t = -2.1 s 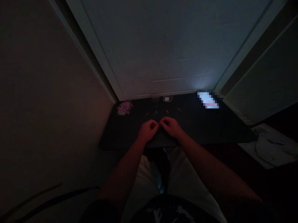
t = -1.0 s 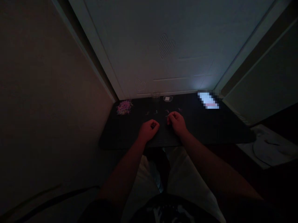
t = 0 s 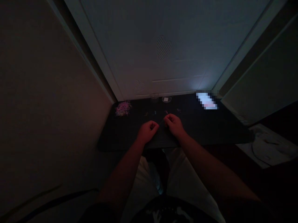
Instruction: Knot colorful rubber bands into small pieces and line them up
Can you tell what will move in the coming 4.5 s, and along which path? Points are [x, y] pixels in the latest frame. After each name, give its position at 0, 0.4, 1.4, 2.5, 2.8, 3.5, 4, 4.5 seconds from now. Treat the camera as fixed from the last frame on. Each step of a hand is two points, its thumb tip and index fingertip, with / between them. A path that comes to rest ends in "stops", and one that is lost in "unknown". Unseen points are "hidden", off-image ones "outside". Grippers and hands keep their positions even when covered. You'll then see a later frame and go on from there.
small pale blue rubber band: [161, 122] [164, 123] [155, 112] stops
left hand: [158, 126]/[158, 127] [158, 127]/[157, 128] [153, 112]/[152, 113] [157, 113]/[156, 111] [157, 109]/[154, 109] [126, 121]/[124, 119] [126, 121]/[122, 117] [123, 120]/[122, 120]
right hand: [164, 118]/[165, 121] [173, 113]/[173, 116] [167, 115]/[168, 120] [167, 115]/[168, 119] [167, 115]/[168, 120] [166, 117]/[168, 121] [165, 118]/[167, 122] [164, 118]/[166, 122]

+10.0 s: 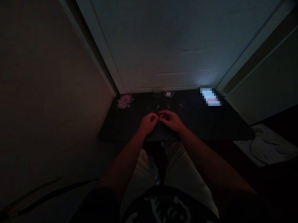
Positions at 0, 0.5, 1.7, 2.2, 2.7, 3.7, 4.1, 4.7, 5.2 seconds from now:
right hand: [160, 119]/[159, 114] [162, 117]/[162, 118] [171, 110]/[171, 111] [165, 114]/[165, 111] [163, 115]/[163, 116] [162, 119]/[159, 115] [164, 118]/[161, 117] [163, 118]/[163, 120] [167, 115]/[167, 117]

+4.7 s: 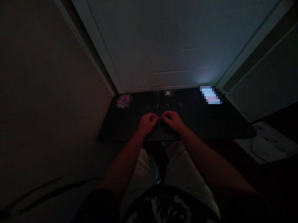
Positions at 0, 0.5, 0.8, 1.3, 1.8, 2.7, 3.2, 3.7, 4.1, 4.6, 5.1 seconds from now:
small grayish rubber band: [160, 117] [161, 116] [145, 108] stops
small purple rubber band: hidden hidden hidden hidden hidden hidden [128, 109] [129, 111] [128, 111] [127, 110] [148, 117]
left hand: [157, 118]/[157, 119] [156, 118]/[156, 119] [145, 108]/[145, 108] [145, 109]/[146, 108] [142, 109]/[142, 107] [134, 113]/[129, 108] [128, 112]/[127, 111] [129, 112]/[128, 111] [127, 110]/[127, 110] [127, 111]/[127, 109] [147, 118]/[147, 116]
right hand: [162, 117]/[162, 119] [166, 114]/[166, 116] [165, 115]/[165, 117] [165, 115]/[165, 117] [165, 116]/[165, 117] [164, 116]/[164, 118] [164, 116]/[164, 118] [164, 116]/[164, 118] [164, 117]/[163, 118] [163, 116]/[163, 118] [158, 121]/[156, 118]

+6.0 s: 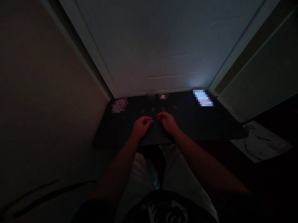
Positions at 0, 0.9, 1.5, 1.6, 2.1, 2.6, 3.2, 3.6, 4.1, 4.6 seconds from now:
right hand: [162, 118]/[158, 117] [154, 123]/[152, 117] [155, 123]/[154, 122] [155, 123]/[154, 122] [157, 122]/[155, 122] [158, 121]/[155, 121] [156, 122]/[154, 120] [157, 121]/[155, 122] stops

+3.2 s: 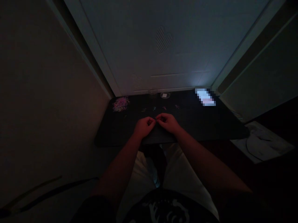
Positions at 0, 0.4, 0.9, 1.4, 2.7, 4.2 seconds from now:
left hand: [155, 123]/[155, 122] [154, 123]/[154, 122] [154, 123]/[154, 123] [154, 122]/[154, 123] [154, 122]/[154, 122] [152, 127]/[150, 127]

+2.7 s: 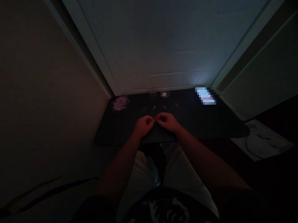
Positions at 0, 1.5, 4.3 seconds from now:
left hand: [154, 122]/[154, 122] [152, 126]/[150, 126] [128, 111]/[128, 110]

